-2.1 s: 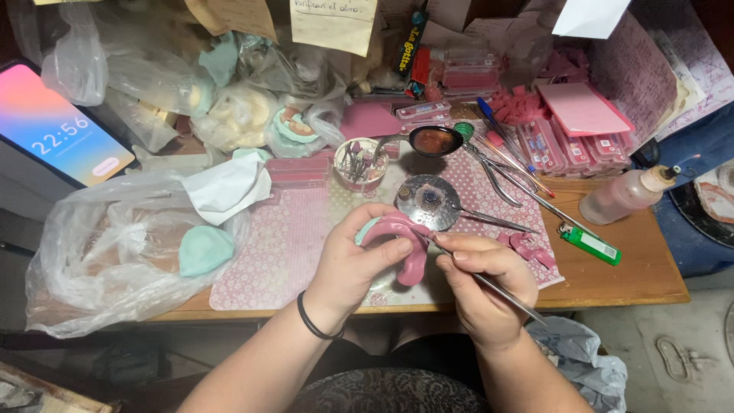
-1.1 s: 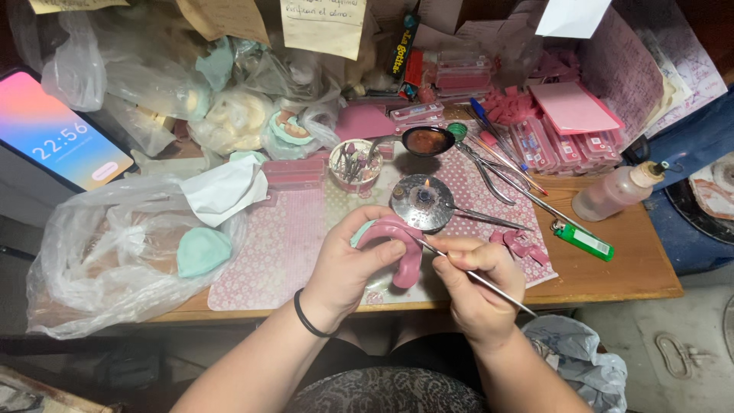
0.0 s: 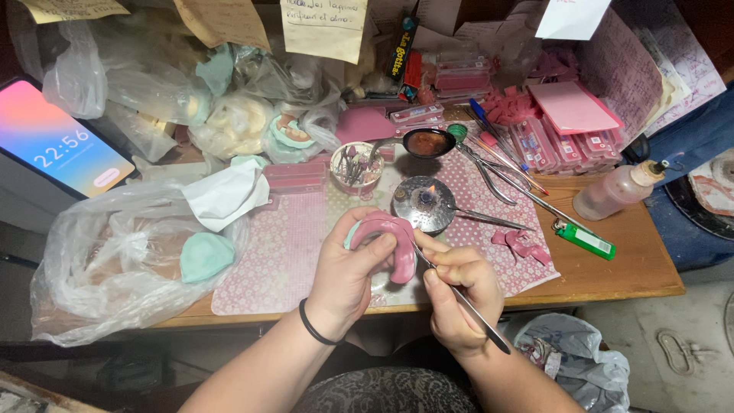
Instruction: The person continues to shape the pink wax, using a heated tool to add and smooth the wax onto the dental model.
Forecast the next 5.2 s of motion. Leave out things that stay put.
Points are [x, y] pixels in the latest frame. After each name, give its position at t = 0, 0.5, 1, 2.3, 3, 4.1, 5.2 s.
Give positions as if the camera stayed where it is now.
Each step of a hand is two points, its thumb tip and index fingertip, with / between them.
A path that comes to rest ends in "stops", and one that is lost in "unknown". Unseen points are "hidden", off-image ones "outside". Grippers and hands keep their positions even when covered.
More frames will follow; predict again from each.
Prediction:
green dental model with pink wax: [393, 235] [395, 235] [415, 256] [432, 283] [420, 283] [414, 263] [406, 265]
flat-handled metal scalpel: [461, 298] [493, 301] [485, 289] [495, 293] [527, 299] [496, 312] [627, 219]
plastic bottle torch with nozzle: [616, 190] [616, 190] [616, 190] [616, 190] [616, 190] [466, 270] [615, 190]
left hand: [393, 239]/[380, 218] [396, 239]/[387, 218] [421, 256]/[416, 235] [437, 290]/[438, 257] [429, 265]/[436, 258] [421, 246]/[412, 221] [418, 246]/[420, 235]
right hand: [431, 277]/[441, 281] [464, 272]/[474, 273] [439, 263]/[478, 274] [457, 264]/[498, 275] [483, 254]/[520, 272] [456, 292]/[505, 291] [595, 203]/[647, 203]

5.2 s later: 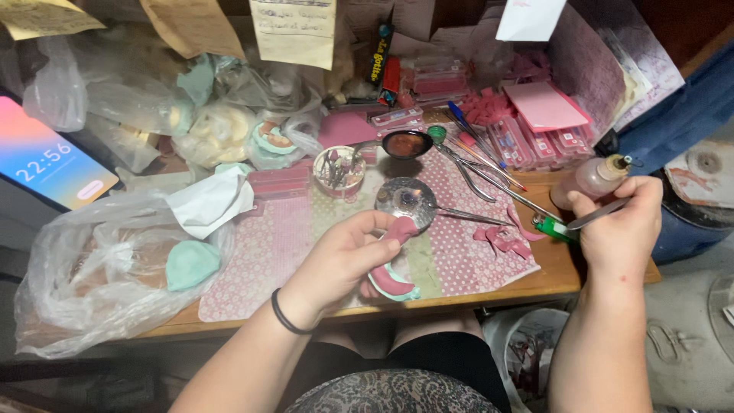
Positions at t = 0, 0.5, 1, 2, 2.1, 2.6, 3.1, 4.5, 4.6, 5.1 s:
green dental model with pink wax: [390, 264] [386, 255] [385, 257] [387, 256] [386, 256] [386, 256] [394, 252] [396, 240] stops
flat-handled metal scalpel: [603, 211] [517, 295] [444, 288] [449, 286] [450, 286] [450, 290] [476, 285] [482, 301] [474, 303] [484, 306]
plastic bottle torch with nozzle: [589, 184] [568, 177] [568, 177] [568, 177] [568, 177] [568, 177] [568, 177] [446, 266] [438, 267] [447, 266]
left hand: [401, 245]/[403, 234] [397, 235]/[400, 235] [392, 237]/[400, 235] [394, 237]/[403, 232] [393, 238]/[403, 232] [393, 238]/[404, 232] [395, 241]/[400, 220] [400, 256]/[386, 195] [399, 256]/[384, 201] [399, 253]/[381, 201]
right hand: [572, 197]/[620, 195] [493, 269]/[483, 239] [411, 265]/[426, 267] [419, 265]/[436, 274] [420, 267]/[438, 275] [422, 269]/[438, 278] [453, 260]/[468, 263] [439, 296]/[479, 278] [433, 296]/[473, 281] [442, 292]/[486, 285]

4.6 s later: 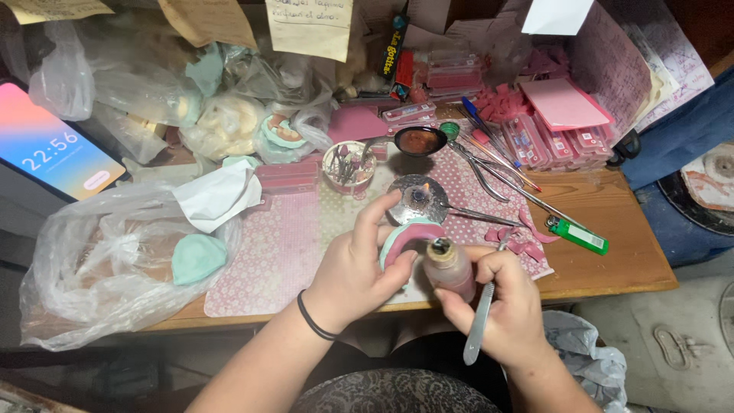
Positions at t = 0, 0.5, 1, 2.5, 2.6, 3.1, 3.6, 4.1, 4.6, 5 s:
green dental model with pink wax: [404, 239] [404, 237] [398, 247] [415, 258] stops
flat-handled metal scalpel: [484, 305] [494, 309] [625, 221] [514, 275] [502, 274] [482, 293] [475, 291] [480, 290] [482, 290] [485, 296]
plastic bottle torch with nozzle: [448, 267] [459, 267] [612, 185] [606, 180] stops
left hand: [409, 255]/[394, 198] [408, 252]/[392, 198] [415, 255]/[418, 238] [418, 264]/[416, 241] [419, 265]/[416, 239] [423, 267]/[418, 239] [423, 265]/[417, 243] [422, 267]/[413, 242] stops
right hand: [441, 296]/[484, 283] [451, 293]/[497, 287] [594, 196]/[642, 202] [495, 254]/[485, 237] [468, 262]/[477, 249] [445, 281]/[463, 280] [434, 275]/[455, 282] [439, 274]/[461, 283] [443, 273]/[467, 289] [445, 275]/[462, 287]

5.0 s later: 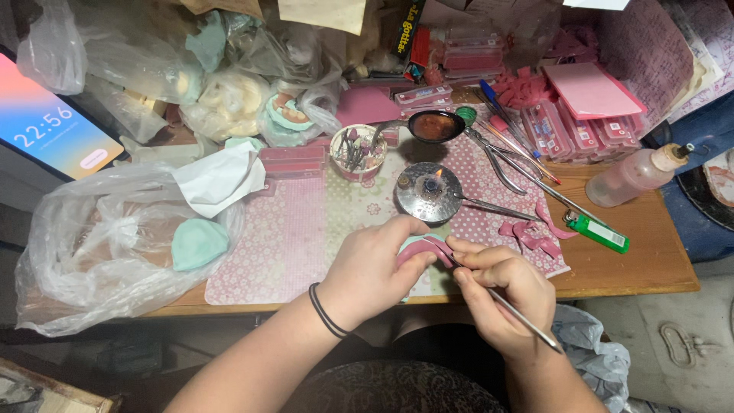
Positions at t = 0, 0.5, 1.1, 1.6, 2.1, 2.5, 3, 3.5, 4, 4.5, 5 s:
green dental model with pink wax: [422, 250] [420, 250] [419, 248] [421, 247] [425, 250] [421, 249] [399, 253] stops
flat-handled metal scalpel: [500, 298] [494, 301] [482, 303] [479, 307] [500, 292] [467, 295] [663, 321] [642, 372] [515, 299] [546, 312] [579, 326]
pile of pink wax scraps: [530, 237] [530, 237] [530, 237] [530, 237] [530, 237] [530, 237] [530, 237] [530, 237] [554, 235] hidden hidden
curved pink wax strip: [550, 224] [550, 224] [550, 224] [550, 224] [550, 224] [550, 224] [550, 224] [550, 224] [550, 224] [550, 224] [585, 238]
small pink wax trimming: hidden hidden hidden hidden hidden [433, 248] [613, 259] hidden hidden hidden hidden
left hand: [430, 257]/[421, 232] [433, 258]/[434, 233] [429, 251]/[427, 230] [430, 251]/[425, 233] [428, 255]/[429, 232] [424, 253]/[428, 228] [414, 242]/[424, 225] [403, 238]/[415, 222] [404, 245]/[413, 225] stops
right hand: [458, 274]/[475, 287] [451, 272]/[471, 286] [447, 267]/[461, 284] [451, 270]/[461, 289] [474, 250]/[468, 243] [439, 261]/[463, 285] [622, 267]/[675, 294] [647, 321]/[664, 340] [490, 305]/[518, 259] [654, 341]/[660, 332] [559, 316]/[592, 296]

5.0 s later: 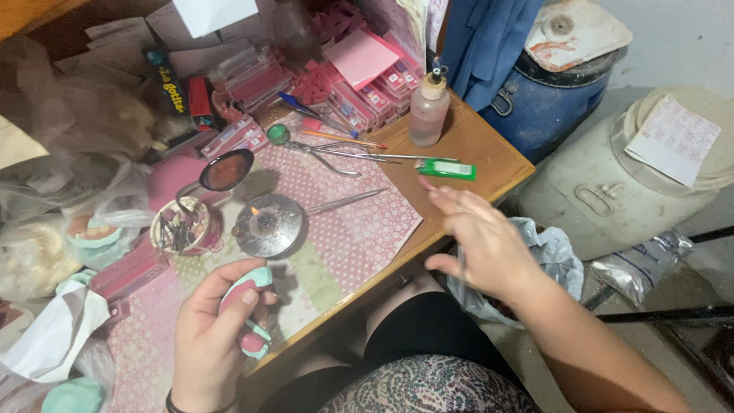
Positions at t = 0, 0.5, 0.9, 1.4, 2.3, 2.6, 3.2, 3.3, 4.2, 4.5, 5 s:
green dental model with pink wax: [248, 305] [233, 306] [137, 318] [188, 311] [240, 297] [262, 296] [252, 300] stops
flat-handled metal scalpel: [462, 259] [539, 260] [262, 409] hidden hidden [341, 245] [371, 232] stops
thin metal wax carver: [350, 153] [350, 153] [350, 153] [350, 153] [350, 153] [350, 153] [350, 151] [346, 150] [326, 210] [337, 208] [337, 210]
left hand: [256, 291]/[261, 267] [212, 310]/[190, 295] [120, 324]/[96, 318] [175, 315]/[141, 309] [231, 304]/[216, 277] [248, 311]/[235, 280] [206, 311]/[204, 285] [199, 310]/[201, 288] [255, 331]/[227, 280] [255, 330]/[235, 285] [255, 329]/[237, 300]
right hand: [426, 269]/[449, 233] [515, 224]/[519, 230] outside/[219, 372] [414, 265]/[444, 217] [386, 244]/[377, 237] [354, 247]/[359, 256] [367, 157]/[365, 152] [362, 156]/[358, 146] [305, 216]/[302, 202] [317, 204]/[307, 206] [318, 205]/[310, 206]

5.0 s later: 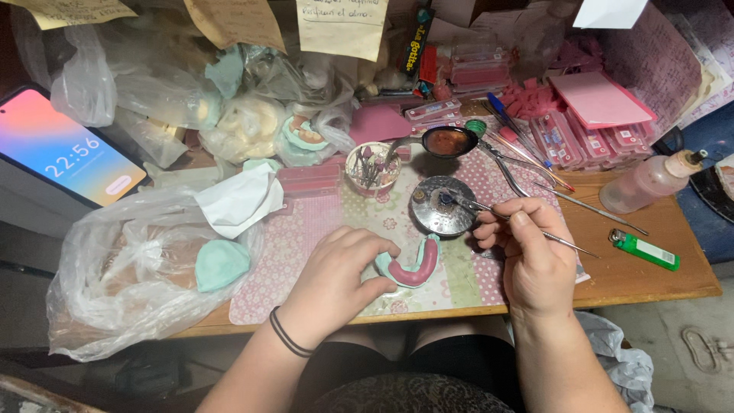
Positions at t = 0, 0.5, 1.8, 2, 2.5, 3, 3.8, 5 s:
thin metal wax carver: [524, 227] [527, 229] [526, 228] [526, 228] [527, 230] [495, 300] [492, 303] [490, 321]
right hand: [516, 214]/[499, 210] [518, 215]/[501, 211] [516, 218]/[499, 213] [516, 218]/[499, 213] [516, 218]/[499, 213] [474, 283]/[460, 281] [471, 287]/[456, 286] [465, 304]/[450, 307]

